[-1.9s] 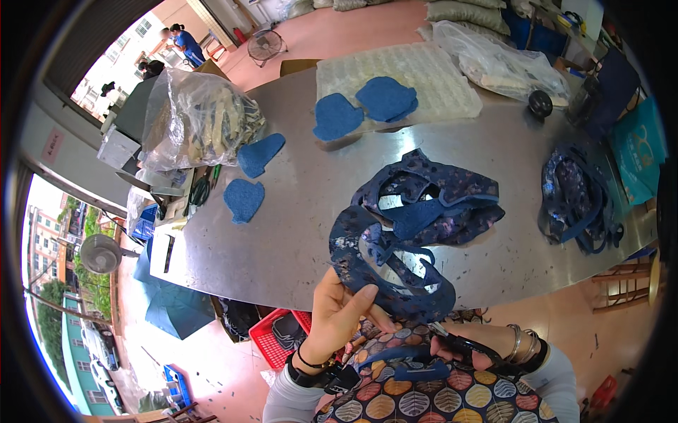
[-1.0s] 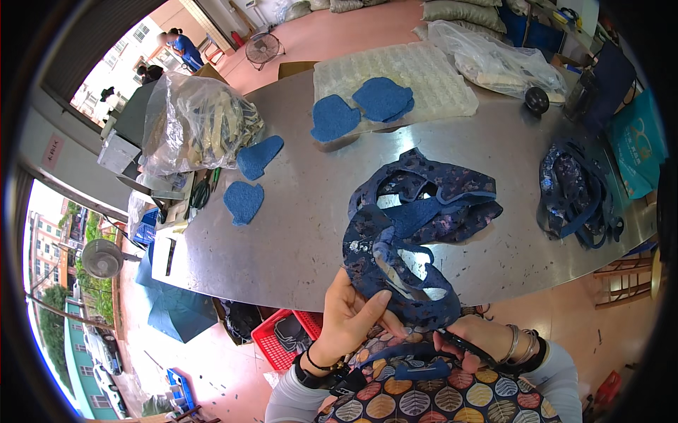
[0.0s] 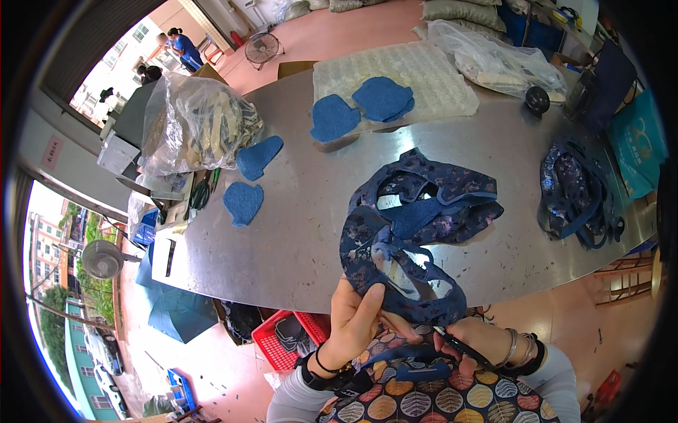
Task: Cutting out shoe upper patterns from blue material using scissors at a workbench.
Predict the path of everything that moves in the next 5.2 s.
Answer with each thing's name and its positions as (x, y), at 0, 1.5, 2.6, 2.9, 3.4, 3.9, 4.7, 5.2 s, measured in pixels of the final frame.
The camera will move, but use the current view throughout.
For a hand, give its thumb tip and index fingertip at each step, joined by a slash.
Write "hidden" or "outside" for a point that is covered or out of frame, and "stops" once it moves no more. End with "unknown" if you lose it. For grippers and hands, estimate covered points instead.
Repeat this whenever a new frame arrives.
navy floral shoe upper: (389, 294) (394, 295) (395, 294) (400, 298) (404, 296) (400, 301) stops
left hand: (374, 287)/(376, 256) (383, 291)/(385, 258) (382, 284)/(382, 251) (390, 289)/(388, 265) (390, 292)/(392, 260) (387, 296)/(388, 263) (392, 298)/(389, 258) (384, 294)/(387, 261)
right hand: (458, 381)/(439, 347) (449, 367)/(441, 349) (450, 383)/(447, 342) (448, 380)/(442, 346) (444, 357)/(438, 340) (452, 360)/(441, 351) (449, 336)/(440, 344) (462, 370)/(447, 342)

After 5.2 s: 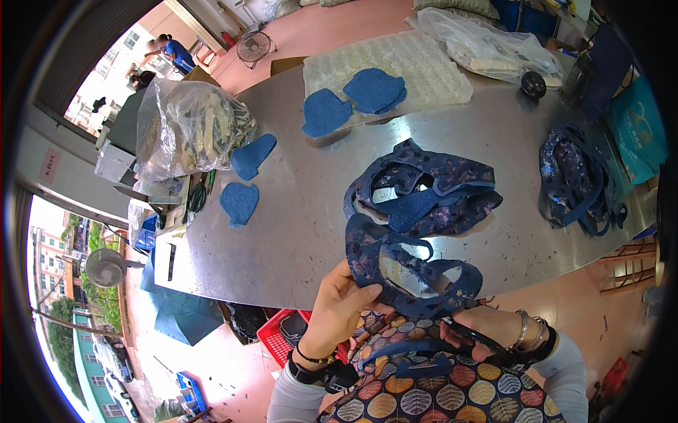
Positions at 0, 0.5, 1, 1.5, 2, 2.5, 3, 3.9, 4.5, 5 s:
navy floral shoe upper: (397, 297) (397, 297) (403, 297) (412, 293) (407, 294) (409, 299) (408, 296) (413, 297) (409, 301) (404, 295)
left hand: (380, 290)/(382, 257) (384, 290)/(381, 261) (387, 282)/(383, 261) (399, 286)/(395, 270) (375, 281)/(386, 263) (382, 284)/(387, 264) (384, 287)/(383, 265) (389, 289)/(394, 271) (378, 278)/(374, 251) (383, 280)/(366, 250)
right hand: (463, 367)/(448, 336) (457, 374)/(445, 339) (449, 369)/(443, 337) (449, 360)/(440, 333) (466, 347)/(438, 334) (463, 344)/(439, 336) (447, 360)/(441, 339) (454, 330)/(433, 332) (444, 357)/(437, 338) (441, 365)/(437, 334)

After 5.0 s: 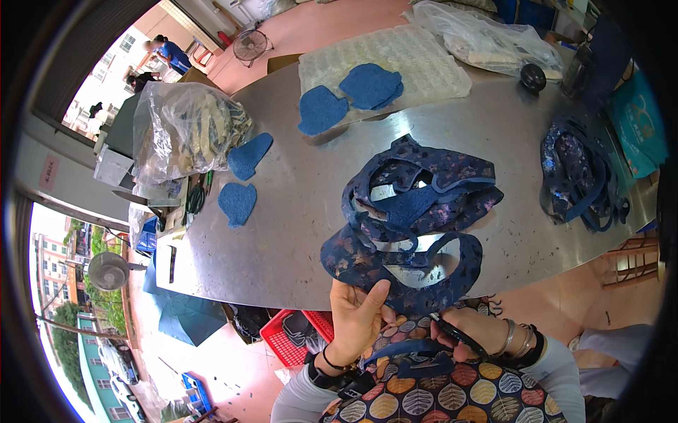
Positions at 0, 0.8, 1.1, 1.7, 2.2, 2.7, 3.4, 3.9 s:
navy floral shoe upper: (403, 296) (404, 300) (402, 292) (388, 295) (316, 275) (314, 302) (321, 307) (344, 286)
black-handled scissors: (439, 323) (435, 322) (433, 315) (435, 322) (433, 308) (473, 308) (423, 226) (474, 216)
thin blue fabric strip: hidden hidden hidden hidden (292, 195) (270, 201) stops
left hand: (381, 281)/(364, 251) (386, 284)/(369, 251) (372, 277)/(371, 250) (380, 288)/(359, 247) (305, 260)/(289, 241) (310, 302)/(302, 263) (318, 328)/(325, 273) (335, 283)/(322, 246)
right hand: (441, 366)/(437, 334) (447, 365)/(422, 335) (444, 349)/(422, 328) (452, 354)/(413, 332) (436, 354)/(430, 320) (472, 323)/(474, 320) (389, 262)/(386, 261) (432, 254)/(444, 235)

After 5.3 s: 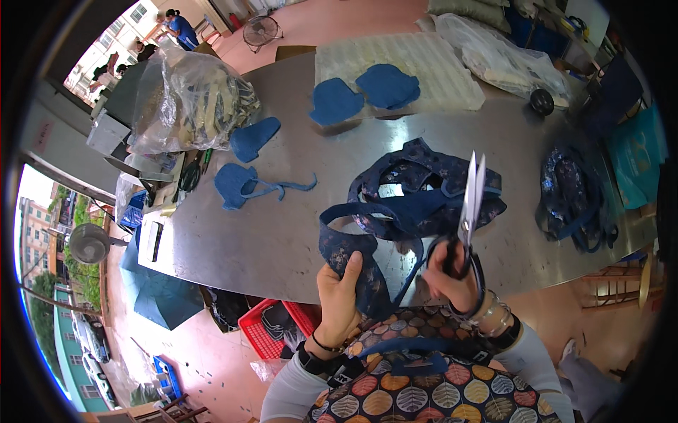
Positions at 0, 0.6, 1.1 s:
navy floral shoe upper: (369, 275) (374, 236) (364, 301)
black-handled scissors: (467, 233) (405, 308) (427, 311)
left hand: (358, 256)/(363, 249) (360, 228)/(358, 210) (360, 280)/(346, 266)
right hand: (425, 274)/(436, 268) (398, 338)/(400, 323) (431, 363)/(400, 315)

